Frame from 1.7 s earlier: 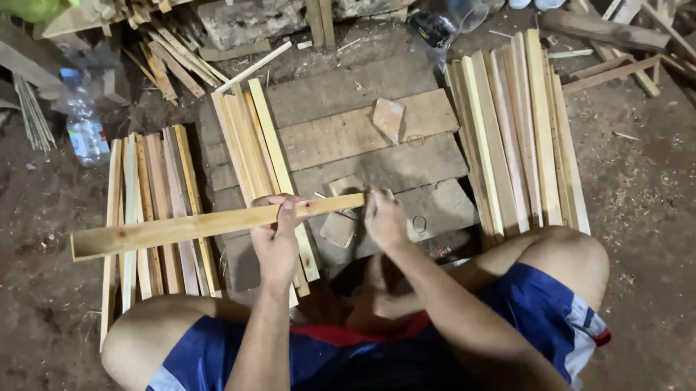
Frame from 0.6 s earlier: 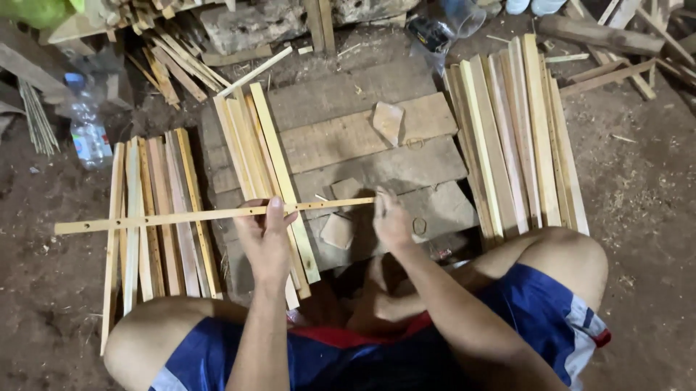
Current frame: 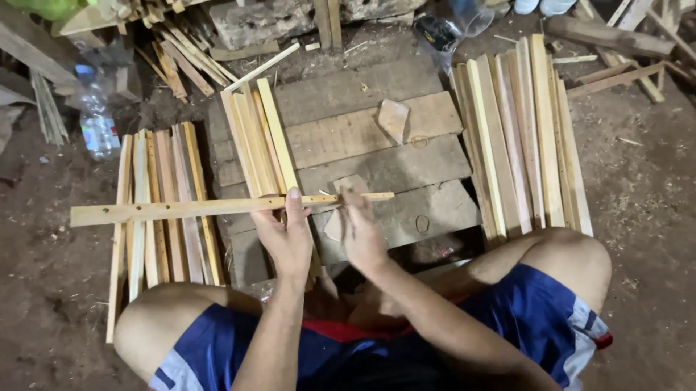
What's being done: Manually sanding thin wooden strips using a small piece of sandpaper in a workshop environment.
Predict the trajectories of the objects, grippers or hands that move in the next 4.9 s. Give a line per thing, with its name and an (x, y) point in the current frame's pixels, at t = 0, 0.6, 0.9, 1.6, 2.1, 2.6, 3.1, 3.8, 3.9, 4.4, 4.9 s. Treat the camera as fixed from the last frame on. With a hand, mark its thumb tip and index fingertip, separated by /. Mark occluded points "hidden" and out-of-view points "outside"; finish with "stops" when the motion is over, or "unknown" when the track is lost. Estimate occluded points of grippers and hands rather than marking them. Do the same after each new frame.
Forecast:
pale wooden strip with drilled holes: (239, 205) (242, 206) (250, 209) (293, 165) (297, 241) (284, 203) (274, 203) (263, 206) (263, 204) (273, 202) (276, 206)
small piece of sandpaper: (347, 199) (338, 199) (350, 193) (409, 182) (358, 193) (353, 194) (352, 188) (401, 187) (405, 189) (368, 192) (340, 194)
left hand: (294, 190)/(277, 192) (302, 195)/(290, 198) (300, 193)/(286, 192) (326, 194)/(314, 176) (313, 219)/(331, 208) (287, 195)/(296, 184) (279, 195)/(291, 188) (271, 200)/(276, 195) (272, 199)/(275, 192) (286, 197)/(289, 188) (307, 204)/(300, 198)
right hand: (345, 212)/(340, 185) (333, 215)/(324, 192) (347, 208)/(344, 184) (403, 178)/(402, 170) (357, 200)/(348, 183) (351, 207)/(345, 190) (353, 205)/(349, 183) (396, 183)/(397, 179) (401, 186)/(402, 180) (363, 199)/(357, 194) (334, 208)/(327, 193)

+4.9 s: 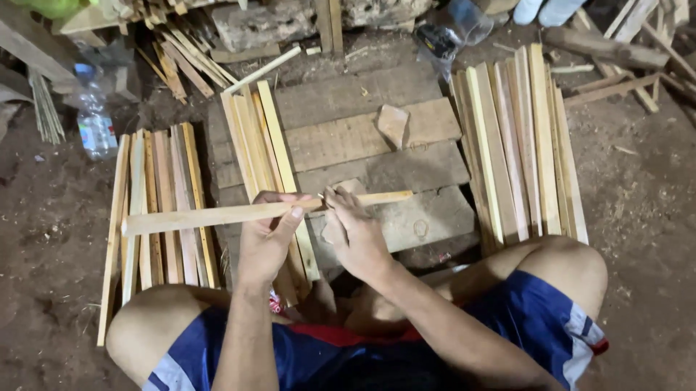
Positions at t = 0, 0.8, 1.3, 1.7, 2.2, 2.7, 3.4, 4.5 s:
pale wooden strip with drilled holes: (272, 210) (258, 208) (249, 203) (249, 204) (263, 201) (238, 215) (237, 223) (233, 225)
small piece of sandpaper: (336, 199) (394, 197) (400, 192) (387, 197) (339, 196) (311, 212) (309, 212) (386, 215)
left hand: (303, 208)/(296, 202) (294, 207)/(284, 201) (293, 200)/(283, 196) (292, 196)/(283, 193) (297, 196)/(287, 193) (231, 189)/(249, 204) (215, 200)/(249, 214) (205, 197)/(237, 210)
right hand: (330, 213)/(323, 198) (397, 195)/(395, 195) (396, 186)/(397, 185) (380, 193)/(384, 188) (330, 214)/(330, 187) (311, 231)/(294, 208) (307, 229)/(301, 234) (383, 208)/(382, 212)

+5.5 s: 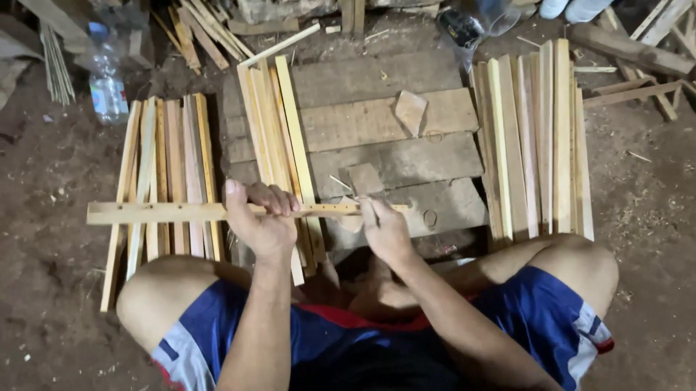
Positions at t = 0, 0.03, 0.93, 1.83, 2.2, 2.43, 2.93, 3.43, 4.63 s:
pale wooden strip with drilled holes: (250, 212) (249, 216) (262, 191) (264, 171) (245, 170) (243, 163) (235, 162) (234, 160) (276, 167)
small piece of sandpaper: (365, 205) (368, 206) (317, 193) (307, 175) (310, 178) (339, 186) (314, 188) (325, 173) (336, 183)
left hand: (223, 188)/(261, 212) (223, 188)/(260, 212) (176, 141)/(230, 185) (210, 126)/(243, 147) (222, 122)/(239, 137) (202, 124)/(225, 135) (181, 153)/(218, 123) (212, 128)/(223, 141) (263, 153)/(263, 147)
right hand: (362, 208)/(361, 206) (365, 205)/(365, 203) (318, 200)/(325, 216) (305, 186)/(301, 166) (312, 181)/(306, 171) (336, 187)/(332, 179) (316, 187)/(306, 181) (322, 179)/(311, 168) (328, 188)/(325, 175)

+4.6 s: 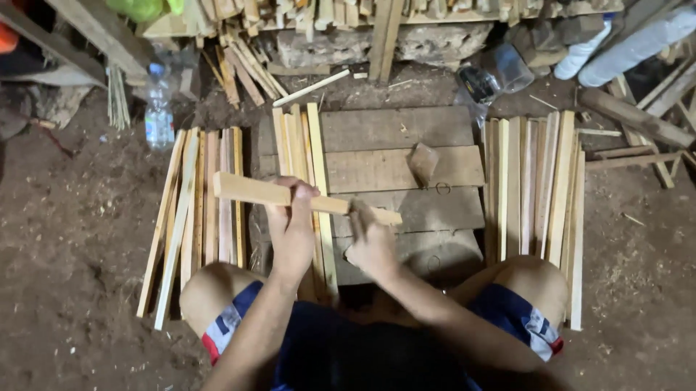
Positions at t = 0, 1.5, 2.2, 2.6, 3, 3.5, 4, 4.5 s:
pale wooden strip with drilled holes: (310, 202) (302, 207) (341, 187) (336, 181) (335, 182) (327, 195) (324, 193) (321, 206)
small piece of sandpaper: (358, 212) (399, 217) (345, 197) (343, 189) (345, 192) (362, 213) (346, 205) (363, 218)
left hand: (299, 189)/(300, 184) (278, 202)/(249, 194) (284, 181)/(285, 181) (293, 172)/(292, 169) (288, 171)/(286, 166) (299, 182)/(286, 179) (300, 190)/(296, 180) (303, 212)/(306, 201)
right hand: (350, 217)/(348, 203) (400, 210)/(399, 210) (352, 205)/(344, 189) (344, 192)/(338, 173) (347, 193)/(344, 177) (365, 212)/(358, 204) (348, 214)/(342, 199) (362, 215)/(359, 215)

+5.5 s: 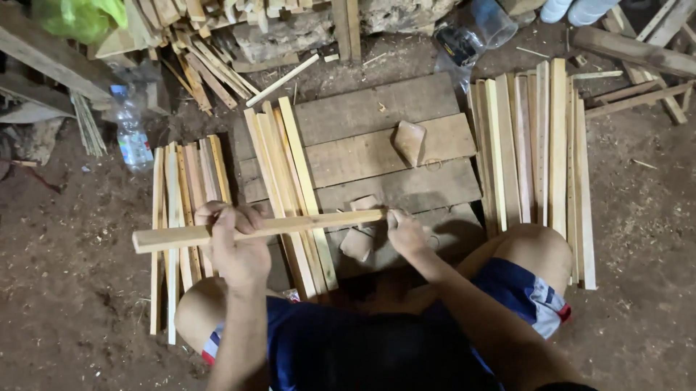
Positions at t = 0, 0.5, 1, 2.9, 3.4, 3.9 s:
pale wooden strip with drilled holes: (266, 227) (275, 222) (276, 164) (530, 143) stops
small piece of sandpaper: (390, 215) (359, 214) (398, 204) stops
left hand: (224, 208)/(219, 210) (255, 202)/(255, 197) (298, 182)/(303, 175) (260, 209)/(280, 209) (282, 229)/(280, 235) (293, 221)/(292, 222)
right hand: (388, 214)/(389, 213) (357, 221)/(360, 222) (377, 234)/(378, 220) (307, 221)/(315, 222) (314, 229)/(320, 228) (317, 231)/(317, 226)

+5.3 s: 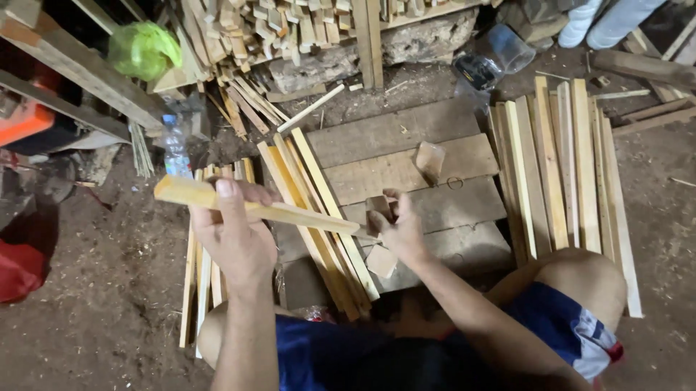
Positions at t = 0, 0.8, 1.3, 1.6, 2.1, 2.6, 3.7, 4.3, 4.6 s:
yellowish wooden strip: (266, 211) (260, 228) (259, 225) (245, 230) (250, 227) (227, 235) (254, 237) (259, 242) (236, 246)
small piece of sandpaper: (380, 209) (312, 222) (361, 224) (370, 228) (342, 224) (345, 231) (384, 219) (380, 228) (371, 225)
left hand: (224, 182)/(239, 185) (217, 213)/(232, 216) (196, 215)/(204, 222) (199, 213)/(206, 218) (206, 201)/(214, 211) (201, 202)/(218, 223) (187, 229)/(213, 244) (183, 233)/(224, 245) (163, 235)/(207, 250)
right hand: (370, 213)/(380, 197) (317, 231)/(304, 219) (363, 228)/(355, 223) (369, 228)/(365, 220) (341, 226)/(334, 218) (344, 231)/(336, 224) (383, 232)/(383, 236) (378, 219)/(375, 222) (388, 221)/(389, 219)

